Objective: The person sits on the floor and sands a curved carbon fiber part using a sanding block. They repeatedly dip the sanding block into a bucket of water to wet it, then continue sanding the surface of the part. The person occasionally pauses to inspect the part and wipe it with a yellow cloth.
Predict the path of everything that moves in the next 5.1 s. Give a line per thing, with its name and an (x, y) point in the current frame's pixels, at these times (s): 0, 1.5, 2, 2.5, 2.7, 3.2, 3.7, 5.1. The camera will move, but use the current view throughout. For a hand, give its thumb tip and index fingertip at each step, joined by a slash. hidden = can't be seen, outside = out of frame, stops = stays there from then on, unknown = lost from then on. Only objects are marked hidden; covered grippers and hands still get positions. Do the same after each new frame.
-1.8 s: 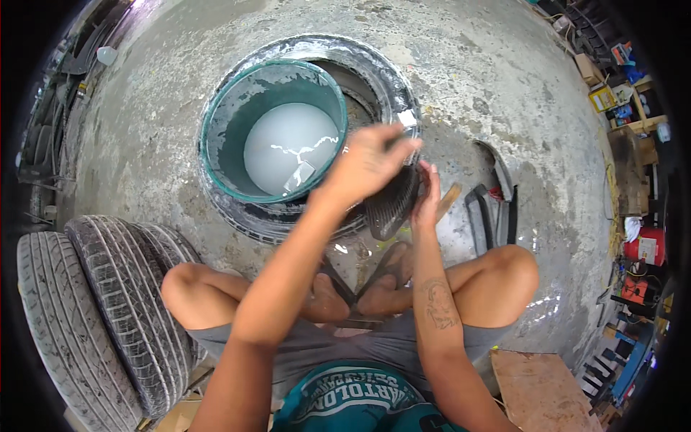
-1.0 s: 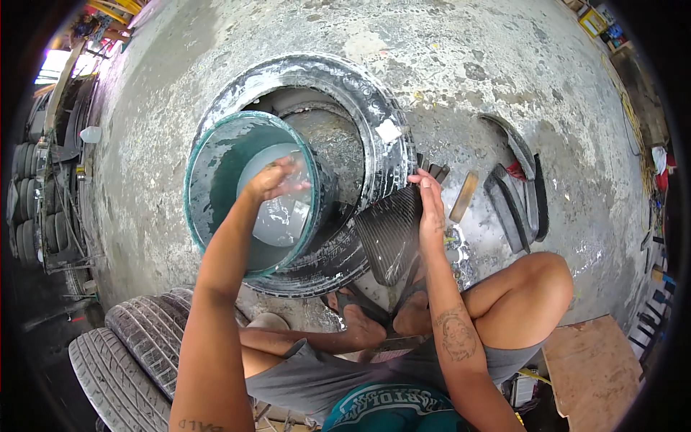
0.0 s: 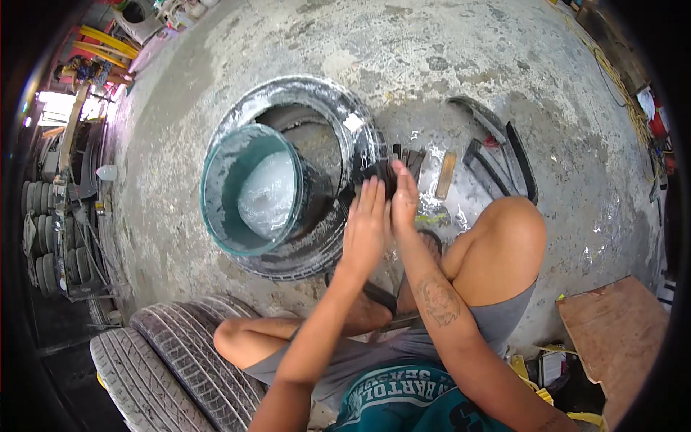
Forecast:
curved black carbon fiber part: (376, 184) (394, 240) (396, 232) (392, 241) (384, 245) (378, 247) (369, 228) (387, 226)
gray-green sanding pad: hidden (341, 213) (376, 216) (353, 216) (350, 216) (341, 218) hidden (366, 215)
left hand: (386, 206)/(380, 185) (365, 222)/(359, 203) (392, 237)/(395, 220) (375, 237)/(374, 216) (357, 227)/(360, 208) (357, 237)/(364, 221) (372, 250)/(375, 230) (372, 225)/(376, 211)
right hand: (405, 169)/(395, 162) (408, 205)/(392, 208) (414, 201)/(405, 203) (400, 195)/(389, 200) (394, 197)/(385, 201) (384, 201)/(379, 207) (392, 202)/(384, 204) (403, 198)/(394, 201)

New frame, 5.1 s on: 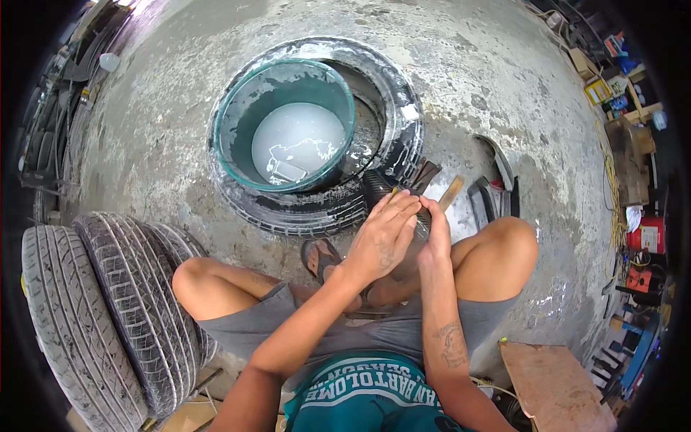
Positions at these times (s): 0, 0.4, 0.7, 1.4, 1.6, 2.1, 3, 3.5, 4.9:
curved black carbon fiber part: (397, 214) (394, 222) (396, 226) (404, 231) (398, 232) (387, 215) (406, 234) (395, 232) (395, 221)
gray-green sanding pad: (395, 194) (390, 192) (387, 190) (379, 187) (372, 182) (415, 221) hidden hidden (369, 184)
left hand: (400, 206)/(404, 195) (366, 170)/(375, 167) (365, 184)/(374, 177) (394, 210)/(401, 192) (389, 203)/(395, 184) (426, 250)/(436, 230) (414, 223)/(420, 207) (380, 174)/(381, 165) (351, 177)/(367, 169)
right hand: (423, 194)/(412, 194) (418, 196)/(406, 195) (416, 199)/(407, 199) (428, 198)/(417, 196) (428, 201)/(416, 198) (431, 205)/(422, 206) (431, 207)/(417, 202) (431, 205)/(414, 206) (427, 195)/(421, 211)

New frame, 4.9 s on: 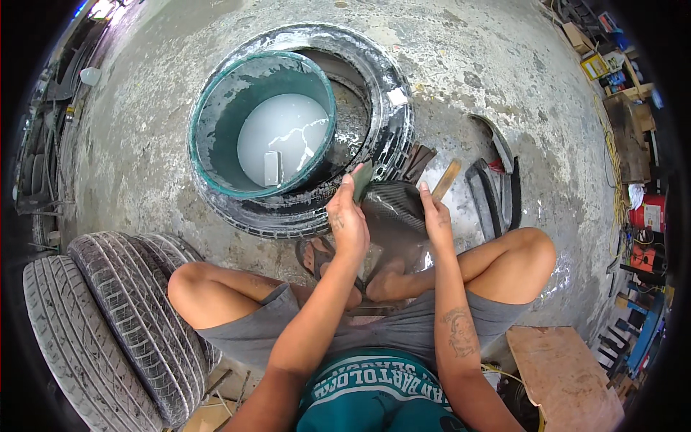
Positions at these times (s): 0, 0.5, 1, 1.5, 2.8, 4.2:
curved black carbon fiber part: (393, 214) (390, 206) (394, 206) (392, 205) (406, 199) (401, 200)
left hand: (341, 174)/(358, 164) (339, 174)/(357, 163) (371, 207)/(372, 188) (366, 184)/(368, 168) (387, 168)/(390, 155) (383, 163)/(387, 153)
right hand: (425, 186)/(420, 202) (387, 223)/(400, 177) (386, 219)/(402, 175) (382, 215)/(399, 174) (395, 214)/(407, 171) (393, 210)/(406, 171)

